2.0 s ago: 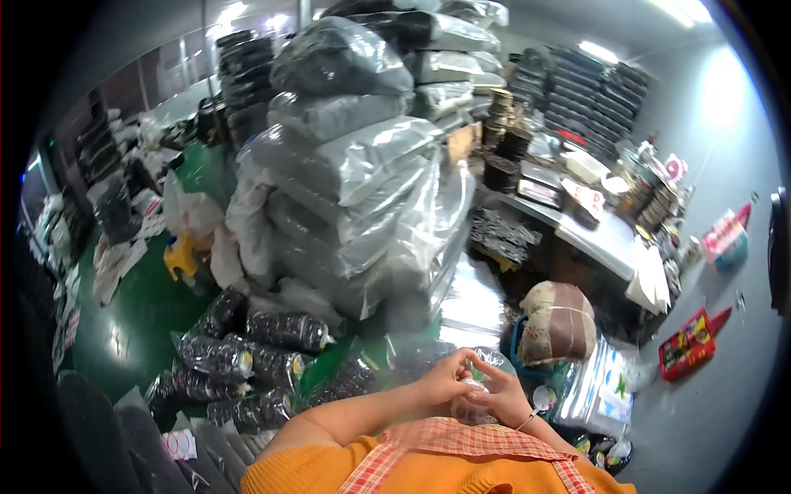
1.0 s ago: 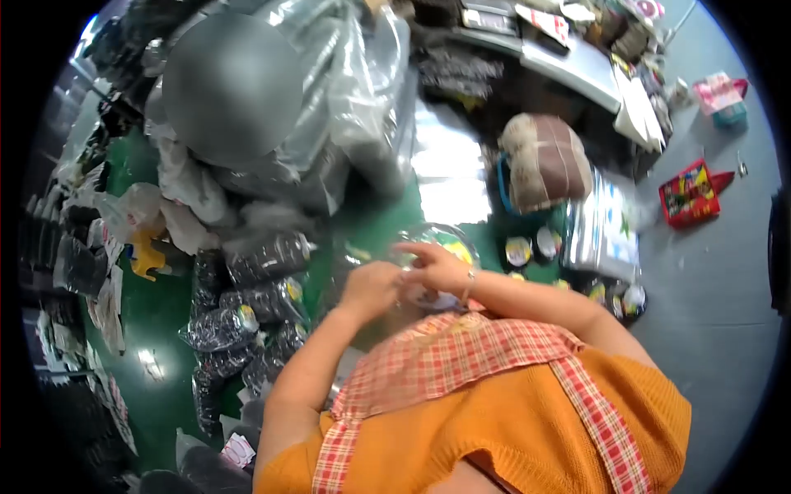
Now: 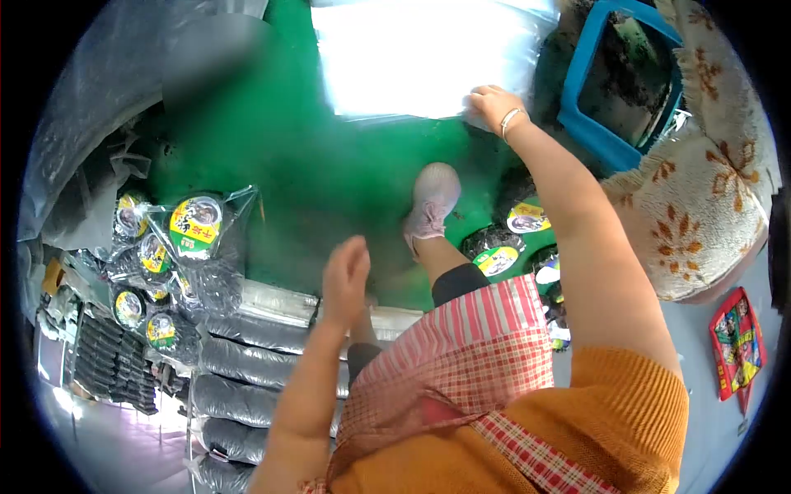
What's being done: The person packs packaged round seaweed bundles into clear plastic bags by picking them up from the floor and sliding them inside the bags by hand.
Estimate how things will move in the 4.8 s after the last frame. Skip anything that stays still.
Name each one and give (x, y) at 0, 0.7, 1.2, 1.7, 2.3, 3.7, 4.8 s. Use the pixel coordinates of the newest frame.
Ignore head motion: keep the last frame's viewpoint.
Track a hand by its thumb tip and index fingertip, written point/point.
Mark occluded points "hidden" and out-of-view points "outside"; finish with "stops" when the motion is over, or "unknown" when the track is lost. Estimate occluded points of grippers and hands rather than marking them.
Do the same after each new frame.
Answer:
clear plastic bag: (426, 62) (673, 324) (512, 471) (515, 432) (527, 413) (568, 360) (550, 399)
wrapped seaweed round bundle: hidden hidden hidden (622, 318) (622, 318) (620, 322) (514, 357)
left hand: (367, 258)/(361, 242) (549, 404)/(516, 392) (477, 490)/(475, 486) (477, 461)/(471, 466) (521, 412)/(519, 416) (565, 374)/(567, 364) (560, 430)/(554, 425)
right hand: (484, 112)/(475, 105) (700, 348)/(710, 344) outside/(473, 483) (472, 444)/(479, 437) (508, 427)/(510, 425) (615, 355)/(622, 349) (539, 378)/(540, 374)

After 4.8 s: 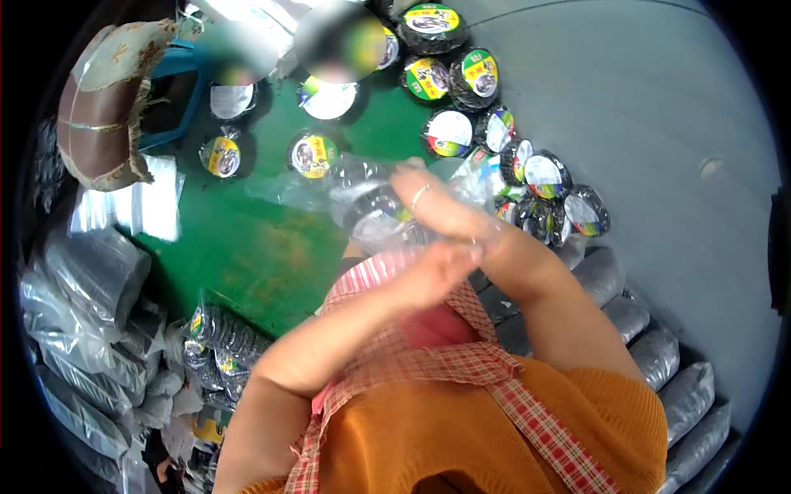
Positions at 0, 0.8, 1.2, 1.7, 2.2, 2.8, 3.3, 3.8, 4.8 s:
clear plastic bag: (365, 207) (448, 220) (483, 196) (488, 184) (412, 207) (403, 193) (410, 192) (431, 210) (385, 196)
wrapped seaweed round bundle: (374, 210) (423, 177) (454, 165) (459, 160) (409, 175) (408, 166) (413, 159) (403, 157) (380, 153)
wrapped seaweed round bundle: (585, 211) (585, 211) (574, 207) (536, 201) (382, 234) (393, 194) (399, 189) (408, 219) hidden
wrapped seaweed round bundle: (545, 175) (545, 175) (545, 175) (545, 175) (545, 175) (519, 160) (510, 136) (465, 194) (395, 202)
wrapped seaweed round bundle: (496, 128) (496, 128) (496, 128) (496, 128) (496, 128) (496, 128) (496, 128) (496, 128) (469, 84)
left hand: (456, 232)/(462, 233) (418, 224)/(422, 226) (459, 192)/(454, 198) (474, 196)/(463, 196) (422, 248)/(424, 246) (395, 245)/(396, 258) (410, 239)/(408, 256) (422, 256)/(415, 238) (383, 255)/(388, 259)
right hand: (403, 193)/(400, 188) (470, 228)/(472, 218) (588, 222)/(601, 213) (584, 185)/(567, 176) (410, 213)/(409, 199) (522, 177)/(505, 177) (499, 150)/(483, 145) (488, 226)/(476, 219) (473, 97)/(454, 97)

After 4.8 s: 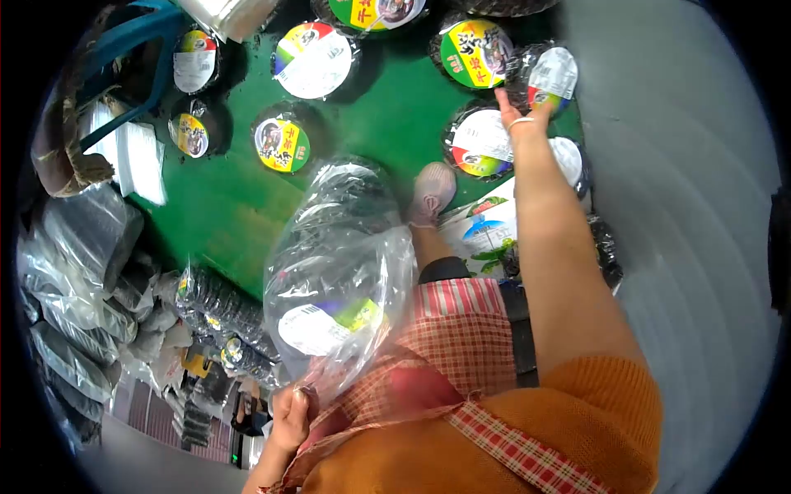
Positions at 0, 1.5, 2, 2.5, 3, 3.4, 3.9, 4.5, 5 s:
clear plastic bag: (340, 272) outside outside outside (178, 462) (184, 438) (192, 421) (196, 457) outside
wrapped seaweed round bundle: (331, 319) (221, 395) (266, 384) (269, 401) (222, 384) hidden hidden hidden hidden
wrapped seaweed round bundle: (544, 79) (297, 434) (286, 472) (295, 441) (236, 439) (224, 417) (235, 400) (222, 420) (191, 478)
left hand: (300, 393)/(320, 374) (170, 487)/(161, 451) outside/(244, 474) (231, 491)/(235, 473) (204, 460)/(203, 449) (212, 457)/(223, 454) (224, 414)/(229, 396) (201, 427)/(207, 424) (182, 435)/(189, 438)
right hand: (545, 98)/(516, 89) (308, 493)/(309, 484) outside/(257, 489) (281, 472)/(293, 446) (240, 460)/(209, 437) (241, 412)/(195, 379) (247, 444)/(225, 418) (218, 399)/(241, 400) outside/(207, 490)

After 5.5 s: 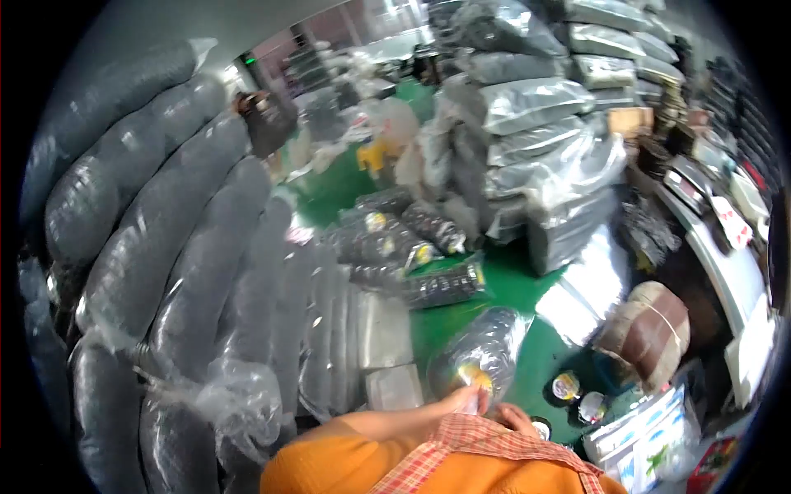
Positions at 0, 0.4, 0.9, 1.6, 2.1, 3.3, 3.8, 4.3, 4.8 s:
clear plastic bag: (480, 358) (517, 349) (569, 396) (571, 380) (506, 277) (312, 197) (312, 197) (312, 197) hidden
wrapped seaweed round bundle: (470, 377) (531, 334) hidden hidden hidden hidden hidden hidden hidden
left hand: (483, 386)/(487, 396) (518, 342)/(517, 338) (552, 406)/(563, 404) (538, 387)/(549, 371) (492, 250)/(491, 252) (416, 281)/(417, 286) (434, 306)/(431, 309) (505, 325)/(503, 329) (545, 317)/(544, 318)
right hand: (499, 407)/(492, 400) (521, 373)/(515, 376) (566, 392)/(573, 375) (549, 398)/(555, 371) (526, 283)/(547, 266) (400, 121)/(370, 117) (514, 272)/(518, 281) (563, 332)/(566, 329) (569, 337)/(568, 338)

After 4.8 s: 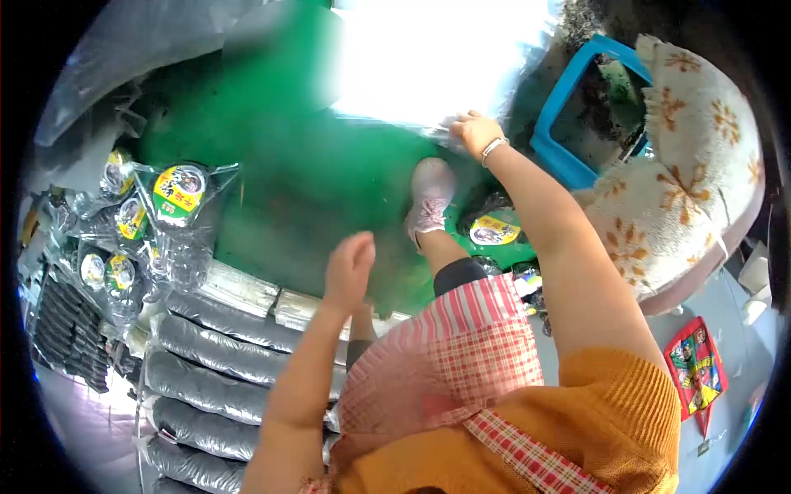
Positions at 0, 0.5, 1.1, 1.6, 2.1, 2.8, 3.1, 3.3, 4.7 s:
clear plastic bag: (426, 68) (731, 181) (496, 483) (449, 470) (425, 414) (480, 379) (481, 391) (478, 398) (483, 398)
wrapped seaweed round bundle: hidden hidden (450, 376) (450, 376) (450, 376) (451, 381) (445, 377) (449, 379) (485, 371)
left hand: (372, 250)/(370, 237) (548, 313)/(539, 294) (437, 486)/(427, 489) (451, 462)/(446, 466) (432, 407)/(429, 406) (488, 391)/(482, 388) (488, 404)/(486, 399) (483, 408)/(483, 403) (502, 396)/(494, 397)
right hand: (462, 134)/(459, 134) (681, 327)/(695, 333) (443, 486)/(451, 474) (441, 453)/(440, 449) (437, 414)/(437, 406) (449, 392)/(447, 384) (442, 387)/(439, 380) (444, 389)/(442, 383) (477, 406)/(477, 390)

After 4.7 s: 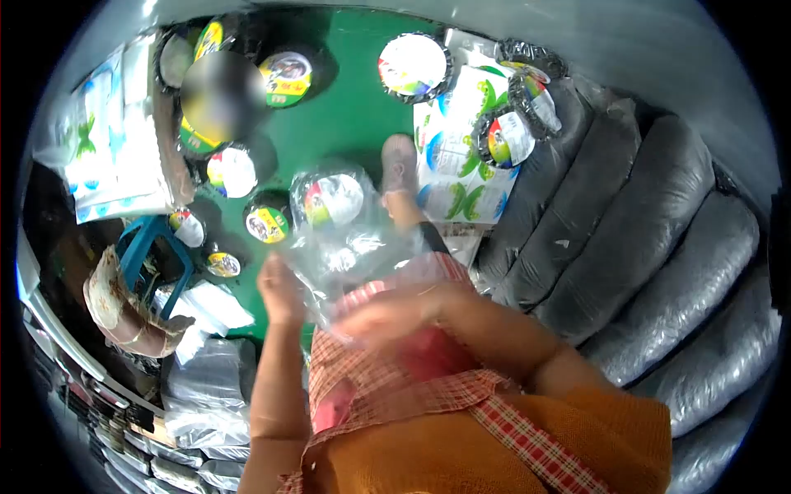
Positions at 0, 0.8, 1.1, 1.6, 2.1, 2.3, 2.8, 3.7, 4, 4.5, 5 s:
clear plastic bag: (346, 247) (375, 219) (347, 226) (303, 286) (294, 234) (307, 220) (299, 228) (232, 339) (226, 319) (213, 282) (233, 259)
wrapped seaweed round bundle: (331, 201) (351, 175) (327, 183) (260, 254) hidden hidden hidden hidden hidden hidden hidden
wrapped seaweed round bundle: (507, 137) (484, 144) (504, 204) (328, 267) (273, 214) (287, 204) (284, 205) (203, 362) hidden hidden hidden
wrapped seaweed round: (531, 58) (531, 58) (531, 58) (531, 58) (527, 57) (538, 79) hidden hidden hidden hidden hidden
wrapped seaweed round bundle: (414, 67) (414, 67) (414, 67) (414, 67) (414, 67) (414, 67) (402, 68) (314, 308) (247, 305) (208, 288) (251, 260)
seaweed round with yellow-green label: (217, 53) (217, 53) (217, 53) (217, 53) (217, 53) (217, 53) (217, 53) (217, 53) (217, 53) (217, 53) (256, 97)
left hand: (275, 259)/(295, 264) (301, 236)/(317, 246) (282, 259)/(304, 261) (280, 376)/(295, 385) (277, 306)/(298, 312) (287, 294)/(310, 298) (271, 313)/(287, 336) (219, 406)/(237, 393) (238, 380)/(255, 370) (188, 377)/(211, 379) (222, 354)/(249, 358)
right hand: (375, 261)/(378, 214) (506, 139)/(506, 135) (508, 173)/(499, 157) (327, 248)/(318, 232) (515, 54)/(504, 66) (550, 66)/(540, 75) (417, 61)/(425, 54) (291, 312)/(281, 294) (228, 286)/(223, 273) (235, 216)/(241, 209) (256, 72)/(255, 59)

